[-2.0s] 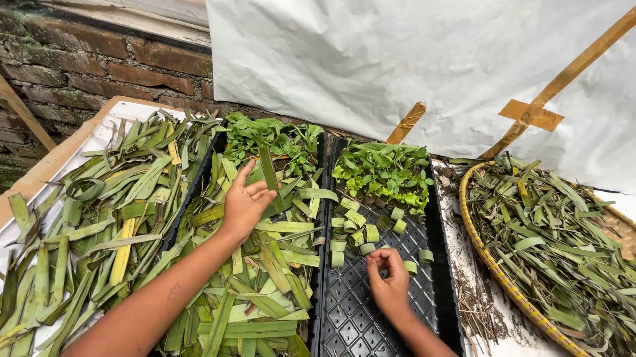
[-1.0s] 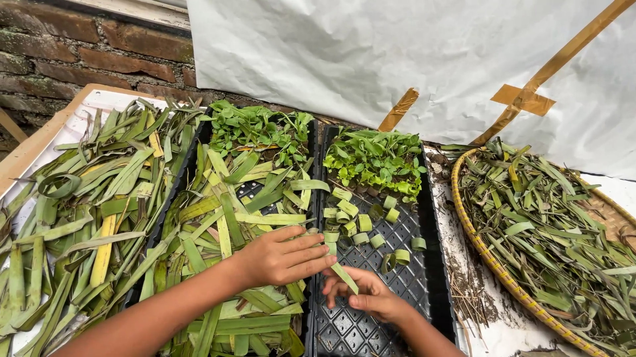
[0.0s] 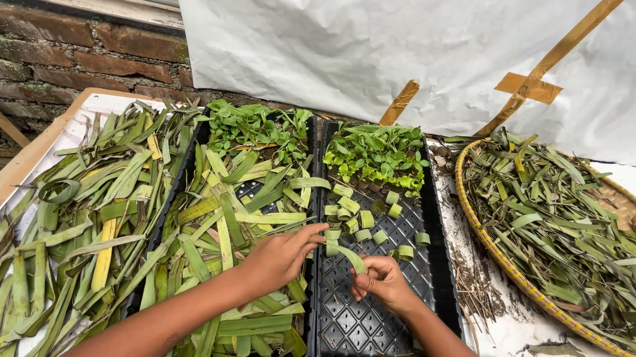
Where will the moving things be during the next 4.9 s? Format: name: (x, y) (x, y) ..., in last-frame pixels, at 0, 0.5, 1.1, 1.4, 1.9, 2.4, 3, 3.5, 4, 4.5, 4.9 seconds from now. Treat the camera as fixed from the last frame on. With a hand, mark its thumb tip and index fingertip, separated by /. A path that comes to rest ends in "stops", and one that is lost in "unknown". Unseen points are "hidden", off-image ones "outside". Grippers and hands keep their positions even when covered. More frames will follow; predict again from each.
green leaf strip for rolling: (347, 254) (332, 265) (345, 257) (336, 273) (338, 264) (342, 271) (341, 267) (335, 261) (337, 271) (343, 291) (345, 294)
left hand: (310, 251)/(326, 225) (320, 246)/(325, 240) (327, 286)/(336, 251) (326, 282)/(326, 252) (333, 279)/(333, 255) (337, 283)/(340, 263) (329, 281)/(342, 254) (329, 276)/(333, 231) (336, 294)/(348, 252) (338, 303)/(356, 273) (338, 301)/(357, 291)
right hand: (355, 279)/(351, 278) (364, 265)/(359, 272) (355, 257)/(366, 236) (352, 259)/(342, 249) (345, 263)/(339, 252) (327, 304)/(325, 310) (337, 292)/(327, 298) (348, 287)/(339, 274) (340, 283)/(340, 277) (352, 217)/(347, 208) (328, 181)/(317, 174)

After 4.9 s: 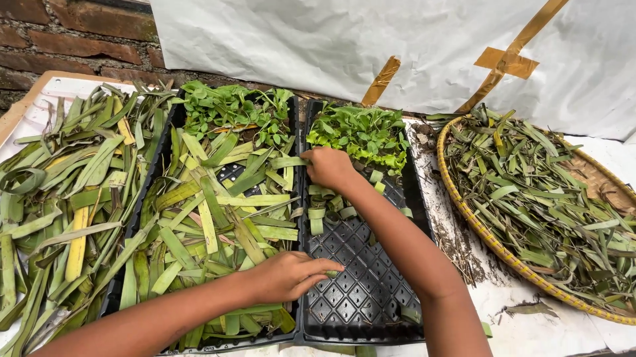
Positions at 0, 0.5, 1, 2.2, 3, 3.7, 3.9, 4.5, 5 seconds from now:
green leaf strip for rolling: (332, 273) (308, 223) (311, 223) (331, 234) (326, 234) (325, 236) (325, 232) (343, 214) (334, 220)
curved gray-green leaf strip: (288, 162) (251, 228) stops
left hand: (324, 280)/(343, 269) (303, 229)/(310, 212) (305, 220)/(313, 209) (328, 234)/(321, 216) (323, 233)/(314, 220) (322, 234)/(315, 221) (322, 230)/(315, 217) (343, 217)/(336, 205) (333, 216)/(326, 206)
right hand: (312, 163)/(300, 158) (327, 225)/(324, 225) (320, 275)/(323, 269) (340, 228)/(338, 223) (345, 227)/(345, 225) (348, 231)/(349, 228) (347, 219)/(346, 217) (355, 217)/(353, 215) (344, 223)/(342, 221)

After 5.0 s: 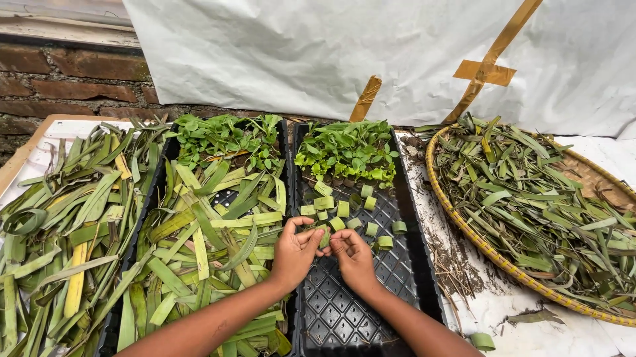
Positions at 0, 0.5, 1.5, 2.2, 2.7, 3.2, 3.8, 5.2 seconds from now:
thin wooden skewer: (327, 235) (329, 238) (332, 240) (330, 241) (324, 238) (300, 231) (308, 233) (320, 235)
left hand: (320, 232)/(313, 223) (324, 238)/(320, 221) (329, 242)/(318, 214) (329, 241)/(322, 223) (328, 243)/(317, 230) (327, 243)/(316, 239) (330, 251)/(322, 244) (324, 243)/(309, 224)
right hand: (333, 238)/(332, 236) (336, 238)/(332, 236) (340, 244)/(349, 245) (339, 243)/(350, 242) (335, 246)/(342, 240) (333, 249)/(339, 239) (336, 250)/(352, 247) (335, 243)/(348, 245)

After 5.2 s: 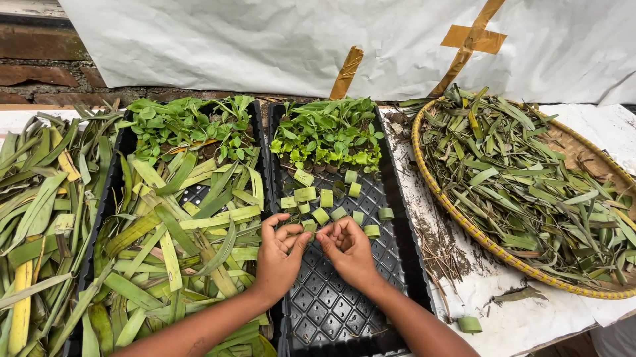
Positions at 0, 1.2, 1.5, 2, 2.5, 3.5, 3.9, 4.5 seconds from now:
green leaf strip for rolling: (309, 228) (312, 233) (313, 232) (318, 235) (322, 246) (318, 234) stops
thin wooden skewer: (303, 230) (297, 229) hidden hidden hidden (283, 223) stops
left hand: (307, 238)/(291, 219) (309, 236)/(295, 223) (310, 235)/(297, 221) (313, 234)/(310, 216) (320, 244)/(322, 227) (316, 233)/(308, 221) (316, 233)/(309, 227) (313, 232)/(304, 224)
right hand: (320, 238)/(334, 239) (323, 236)/(334, 230) (333, 228)/(331, 225) (335, 229)/(331, 223) (334, 227)/(329, 222) (335, 235)/(352, 222) (324, 238)/(337, 225) (318, 241)/(326, 234)

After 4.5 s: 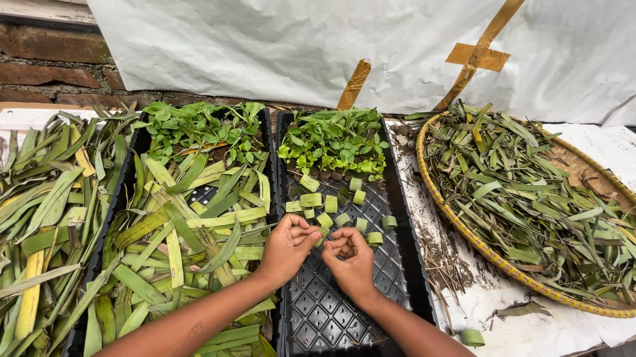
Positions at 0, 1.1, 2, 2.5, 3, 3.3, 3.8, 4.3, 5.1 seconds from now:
thin wooden skewer: (285, 225) (298, 236) (297, 228) stops
left hand: (319, 237)/(310, 229) (321, 246)/(317, 249) (316, 240)/(309, 227) (321, 241)/(318, 228) (324, 247)/(321, 233) (325, 246)/(320, 232) (324, 245)/(319, 232) (320, 236)/(314, 222) (319, 241)/(313, 212)
right hand: (323, 246)/(331, 239) (327, 248)/(341, 239) (328, 239)/(340, 228) (331, 240)/(343, 230) (330, 244)/(342, 236) (331, 244)/(344, 235) (332, 240)/(346, 231) (328, 233)/(347, 225) (325, 235)/(350, 227)

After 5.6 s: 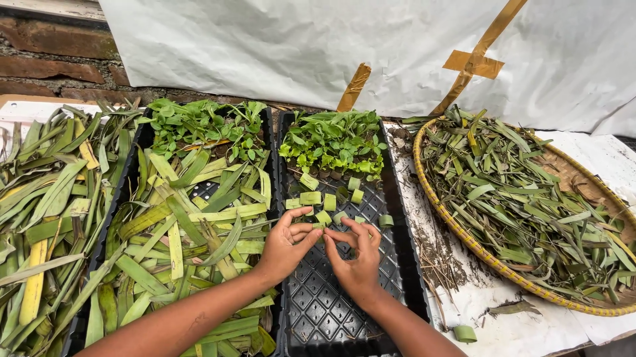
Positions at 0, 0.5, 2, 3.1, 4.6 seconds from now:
green leaf strip for rolling: (319, 228) (319, 227) (323, 225) (339, 228) (326, 258)
pale yellow-green leaf strip: (228, 213) (228, 213) (228, 213) hidden (308, 222)
left hand: (320, 234)/(313, 210) (315, 228)/(314, 207) (321, 230)/(313, 212) (247, 209)/(248, 177) (249, 239)/(251, 223)
right hand: (323, 239)/(340, 219) (322, 239)/(326, 229) (324, 233)/(330, 225) (334, 224)/(339, 220) (348, 221)/(345, 216)

